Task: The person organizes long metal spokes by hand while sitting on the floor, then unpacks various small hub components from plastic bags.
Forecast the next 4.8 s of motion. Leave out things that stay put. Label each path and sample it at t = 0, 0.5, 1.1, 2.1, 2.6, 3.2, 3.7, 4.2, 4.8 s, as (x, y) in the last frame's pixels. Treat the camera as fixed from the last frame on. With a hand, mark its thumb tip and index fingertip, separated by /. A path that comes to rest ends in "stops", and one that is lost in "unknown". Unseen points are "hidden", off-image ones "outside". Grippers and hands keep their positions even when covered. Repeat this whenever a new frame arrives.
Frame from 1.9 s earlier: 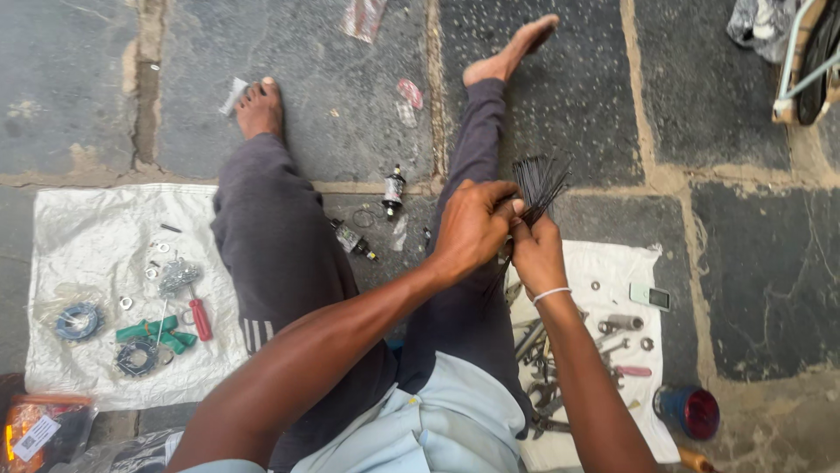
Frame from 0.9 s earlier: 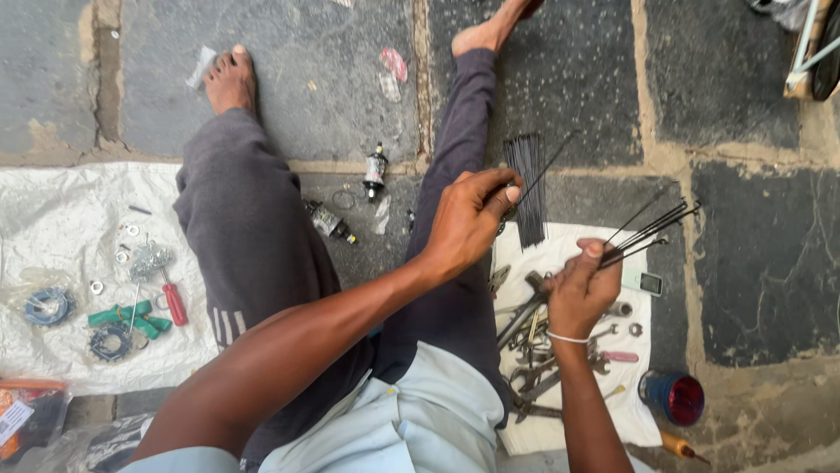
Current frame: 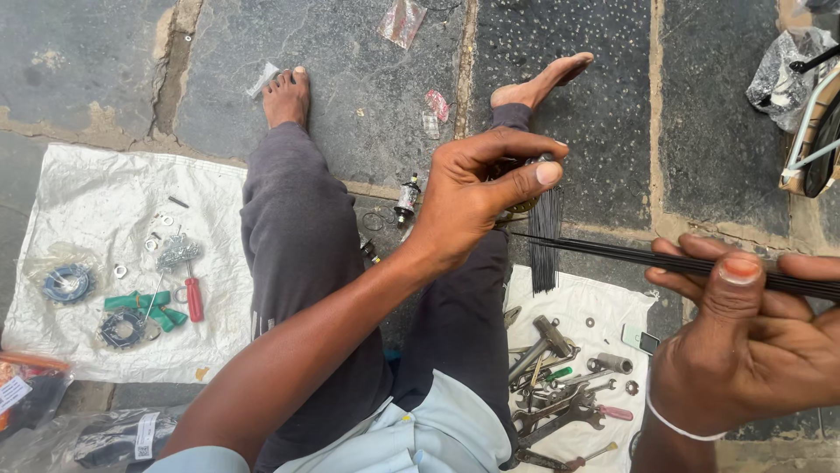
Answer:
black bicycle wheel hub: (517, 191) (520, 197) (520, 190) (515, 182) (513, 179) (513, 188) (519, 202) (522, 207) (525, 210)
small bunch of black spokes: (702, 267) (691, 244) (575, 220) (627, 192) (675, 191) (703, 224) (704, 223) (685, 251) (684, 275)
left hand: (548, 175)/(557, 154) (557, 182)/(567, 161) (565, 189)/(572, 168) (548, 165)/(560, 145) (546, 159)/(558, 147) (530, 150)/(549, 143) (528, 160)/(553, 163) (539, 165)/(559, 166) (542, 170)/(565, 165)
right hand: (735, 246)/(747, 253) (681, 220)/(714, 227) (568, 229)/(574, 228) (598, 187)/(596, 178) (630, 176)/(656, 172) (737, 192)/(737, 193) (721, 194)/(725, 202) (708, 222)/(718, 229) (724, 271)/(683, 271)

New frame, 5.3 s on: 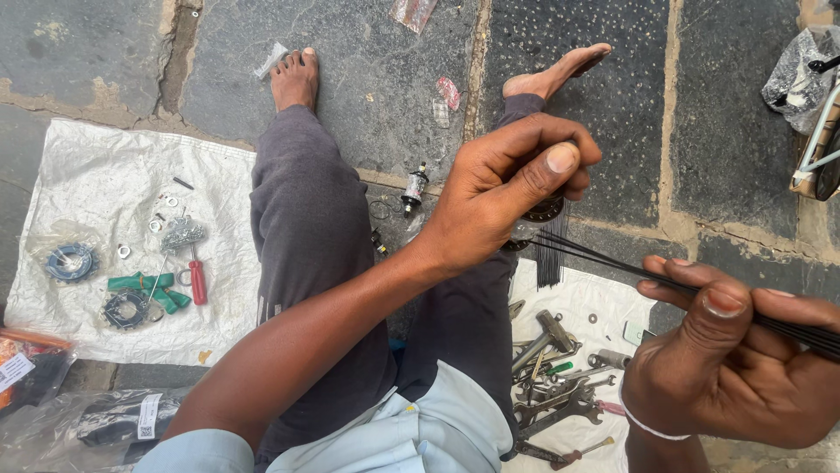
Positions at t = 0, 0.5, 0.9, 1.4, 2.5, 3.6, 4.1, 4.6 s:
black bicycle wheel hub: (541, 208) (539, 212) (542, 210) (542, 213) (536, 197) (537, 211) (539, 224) (538, 234)
small bunch of black spokes: (696, 292) (706, 303) (702, 295) (668, 236) (692, 257) (695, 273) (703, 287) (680, 234)
left hand: (563, 160)/(587, 162) (562, 162)/(587, 164) (566, 163)/(591, 168) (577, 174)/(594, 176) (558, 156)/(585, 133) (566, 171)/(592, 159) (567, 188)/(596, 179) (575, 203)/(600, 189)
right hand: (737, 295)/(734, 289) (777, 306)/(795, 272) (749, 304)/(762, 286) (664, 197)/(694, 188) (719, 235)/(707, 232) (748, 259)/(734, 256) (756, 242)/(759, 220) (677, 205)/(675, 203)

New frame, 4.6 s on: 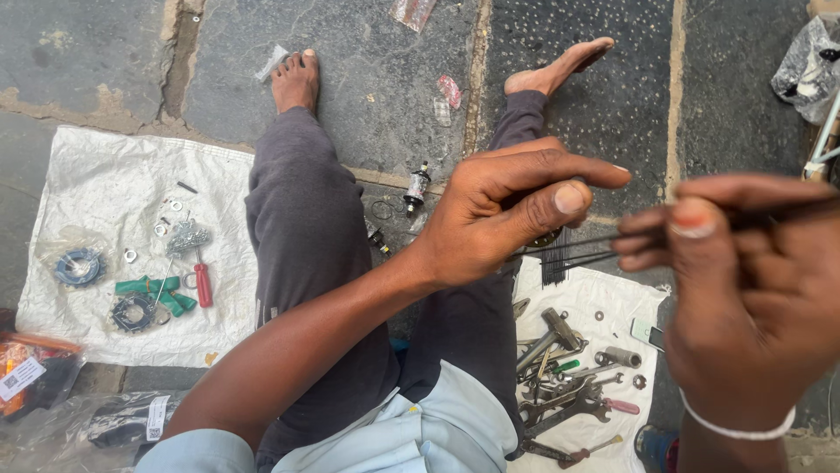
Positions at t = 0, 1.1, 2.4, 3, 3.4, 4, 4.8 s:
black bicycle wheel hub: (538, 233) (533, 193) (533, 187) (529, 187) (520, 187) (434, 210) (320, 316)
small bunch of black spokes: (682, 231) (636, 197) (719, 225) (701, 192) (695, 170) hidden hidden
left hand: (575, 201)/(601, 186) (573, 185)/(576, 178) (562, 156)/(576, 150) (556, 167)/(564, 160) (542, 169)/(549, 163) (405, 207)/(404, 193) (322, 62)/(311, 24)
right hand: (678, 201)/(677, 200) (616, 204)/(613, 200) (754, 196)/(735, 177) (744, 161)/(757, 154) (719, 139)/(732, 130) (580, 189)/(590, 189) (553, 235)/(562, 231)

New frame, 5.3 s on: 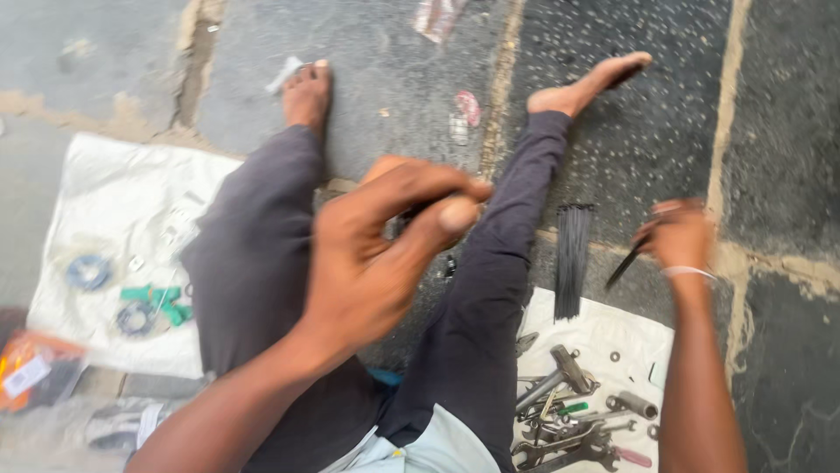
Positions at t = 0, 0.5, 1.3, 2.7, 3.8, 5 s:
black bicycle wheel hub: (413, 221) (466, 229) (447, 217) (446, 224) (474, 244) (474, 241)
handful of black spokes: (637, 250) (701, 308) (673, 329) (699, 350) (599, 250) (822, 279)
left hand: (452, 216)/(460, 195) (486, 187)/(510, 184) (486, 211)/(503, 185) (472, 194)/(494, 189) (508, 212)/(536, 202) (523, 231)/(537, 217)
right hand: (659, 220)/(654, 206) (779, 334)/(783, 302) (698, 315)/(710, 312) (692, 327)/(707, 327) (531, 277)/(528, 262) (789, 286)/(777, 266)

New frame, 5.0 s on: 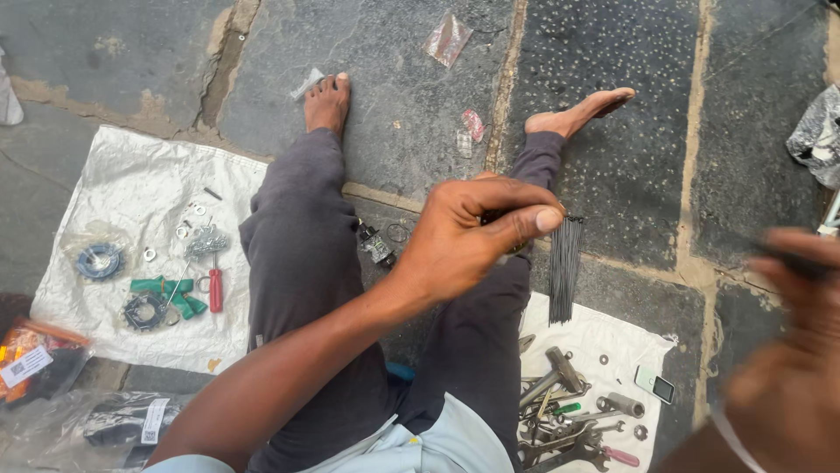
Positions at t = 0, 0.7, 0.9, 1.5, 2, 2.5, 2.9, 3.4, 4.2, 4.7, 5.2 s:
black bicycle wheel hub: (503, 229) (504, 224) (504, 224) (510, 225) (509, 229) (512, 227) (513, 229) (514, 229) (512, 223) (468, 214) (452, 212)
handful of black spokes: (794, 259) (709, 241) (703, 240) (666, 224) (732, 219) (770, 165) (728, 190) (696, 150) (747, 160) (622, 247) (561, 261)
left hand: (549, 217)/(558, 209) (554, 223)/(556, 207) (558, 225)/(557, 207) (551, 220)/(556, 204) (554, 226)/(559, 210) (548, 211)/(556, 198) (554, 213)/(562, 201) (550, 209)/(561, 198) (549, 208)/(553, 201) (520, 201)/(526, 195) (478, 219)/(476, 207)
right hand: (768, 265)/(757, 251) (693, 214)/(728, 220) (685, 214)/(723, 219) (631, 216)/(630, 215) (723, 183)/(748, 193) (704, 159)/(717, 145) (700, 166)/(731, 161) (639, 148)/(655, 142) (717, 123)/(750, 129) (643, 178)/(646, 187) (540, 276)/(548, 279)

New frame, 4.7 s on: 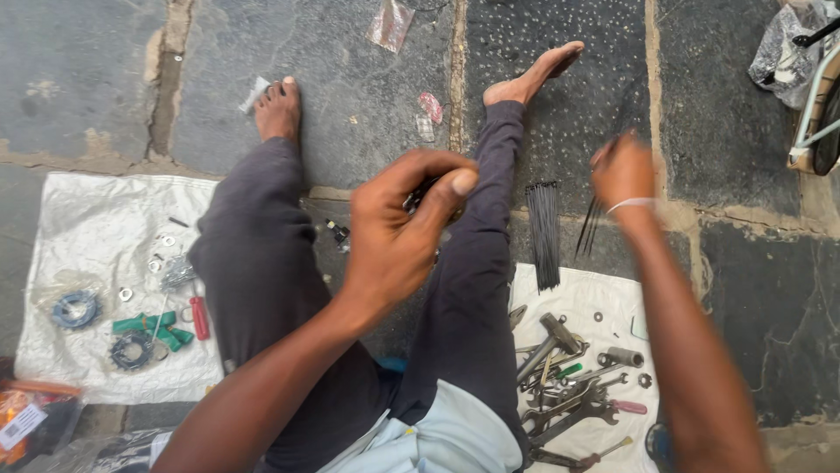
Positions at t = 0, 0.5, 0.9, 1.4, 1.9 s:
black bicycle wheel hub: (423, 200) (398, 202) (450, 196) (348, 208) (351, 230)
handful of black spokes: (597, 204) (546, 227) hidden hidden hidden
left hand: (470, 178)/(476, 170) (424, 204)/(422, 192) (437, 160)/(444, 164) (317, 153)/(333, 163) (331, 182)/(334, 190)
right hand: (605, 132)/(610, 140) (527, 246)/(536, 247) (444, 171)/(401, 168) (367, 306)/(366, 291) (380, 293)/(395, 275)

